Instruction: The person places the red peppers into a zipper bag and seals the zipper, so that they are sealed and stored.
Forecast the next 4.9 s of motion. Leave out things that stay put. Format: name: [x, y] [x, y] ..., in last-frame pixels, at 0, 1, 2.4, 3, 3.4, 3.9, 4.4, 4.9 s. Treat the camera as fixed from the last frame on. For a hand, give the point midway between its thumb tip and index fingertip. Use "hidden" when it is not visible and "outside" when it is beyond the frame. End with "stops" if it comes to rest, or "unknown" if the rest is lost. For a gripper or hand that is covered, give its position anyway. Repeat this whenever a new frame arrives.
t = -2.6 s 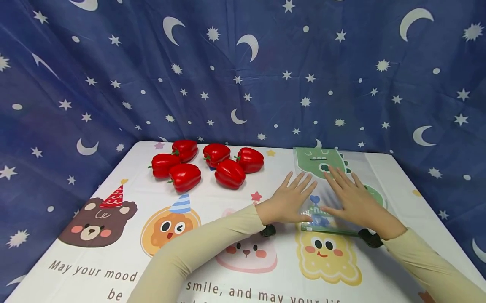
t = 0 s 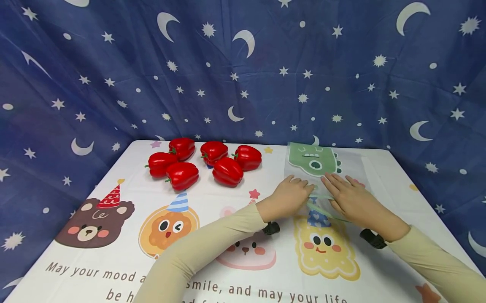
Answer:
clear zipper bag with green dinosaur print: [333, 185] [326, 194] [327, 200] [331, 193] [333, 195] [333, 195] [334, 190] [338, 185]
left hand: [309, 192] [288, 186] [294, 178] [279, 199] [282, 199] [280, 202] [281, 209] [282, 192]
right hand: [326, 191] [306, 202] [296, 218] [298, 194] [298, 193] [303, 198] [306, 189] [322, 194]

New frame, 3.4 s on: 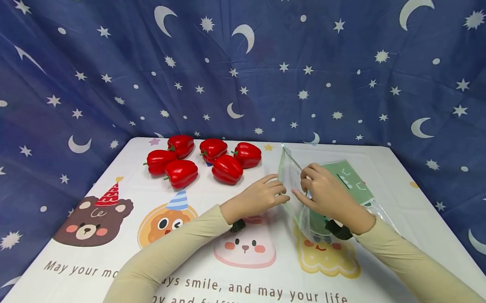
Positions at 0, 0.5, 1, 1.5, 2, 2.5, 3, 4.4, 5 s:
clear zipper bag with green dinosaur print: [334, 194] [335, 193] [335, 189] [340, 184] [350, 189] [353, 188] stops
red bell pepper: [227, 169] [227, 169] [227, 169] [227, 169] [227, 169] [227, 169] [227, 169] [248, 176] [290, 174]
left hand: [282, 197] [280, 200] [281, 207] [282, 189] [292, 189] [277, 180] [235, 167] [243, 175] [284, 172]
right hand: [299, 192] [303, 196] [307, 187] [323, 192] [320, 190] [324, 185] [327, 181] stops

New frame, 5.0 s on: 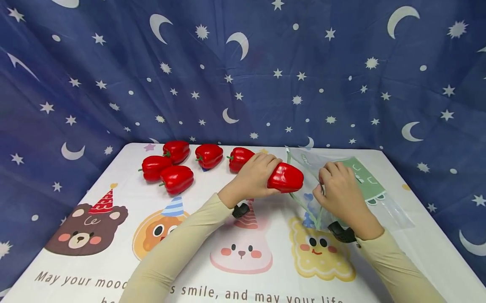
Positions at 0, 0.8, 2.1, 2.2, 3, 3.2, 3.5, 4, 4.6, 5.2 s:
red bell pepper: [285, 178] [299, 189] [305, 189] [305, 189] [305, 189] [305, 189] [305, 189] [305, 189] [305, 189] [309, 189]
red bell pepper: [242, 160] [242, 160] [242, 160] [242, 160] [243, 160] [243, 161] [243, 161] [248, 162] [270, 180] [285, 185]
left hand: [280, 176] [295, 188] [253, 166] [247, 160] [240, 157] [238, 158] [239, 158] [243, 161] [263, 179] [280, 183]

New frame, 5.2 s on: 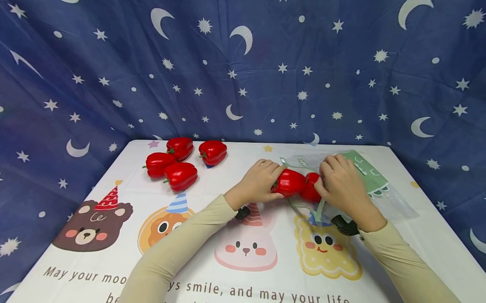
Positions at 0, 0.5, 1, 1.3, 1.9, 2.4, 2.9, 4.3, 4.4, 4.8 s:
red bell pepper: [290, 183] [300, 182] [300, 180] [303, 185] stops
left hand: [284, 181] [293, 182] [288, 180] [291, 183] [287, 179] [272, 170] [220, 162] [174, 176] stops

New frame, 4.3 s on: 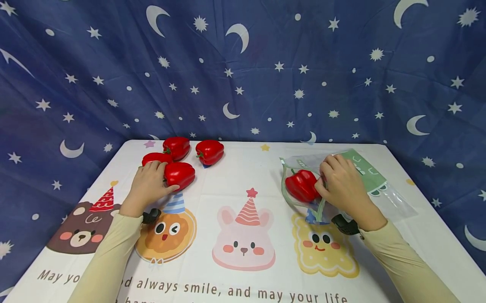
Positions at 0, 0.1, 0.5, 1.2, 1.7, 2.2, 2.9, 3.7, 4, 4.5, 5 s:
red bell pepper: [303, 186] [303, 186] [303, 186] [303, 186] [303, 186] [303, 186] [303, 186] [313, 188] [316, 187] stops
red bell pepper: [179, 175] [180, 175] [181, 175] [200, 174] [227, 178] [253, 176] [275, 177] [290, 180] [293, 178] [296, 179] [298, 177]
left hand: [170, 176] [171, 175] [174, 176] [193, 177] [219, 178] [246, 176] [270, 175] [284, 179] [286, 178] stops

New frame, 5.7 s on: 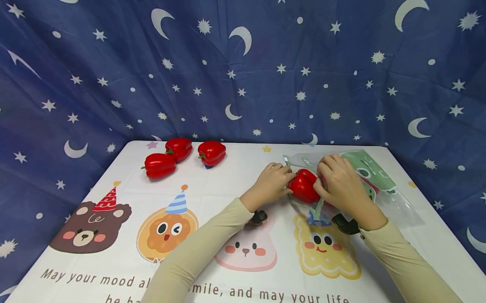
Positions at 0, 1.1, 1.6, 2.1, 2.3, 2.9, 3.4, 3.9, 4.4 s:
red bell pepper: [212, 153] [212, 153] [212, 153] [212, 153] [212, 153] [212, 154] [215, 153] [220, 153] [235, 160]
left hand: [293, 183] [282, 186] [243, 159] [215, 144] [214, 145] [208, 152] [211, 154] [215, 154] [229, 162]

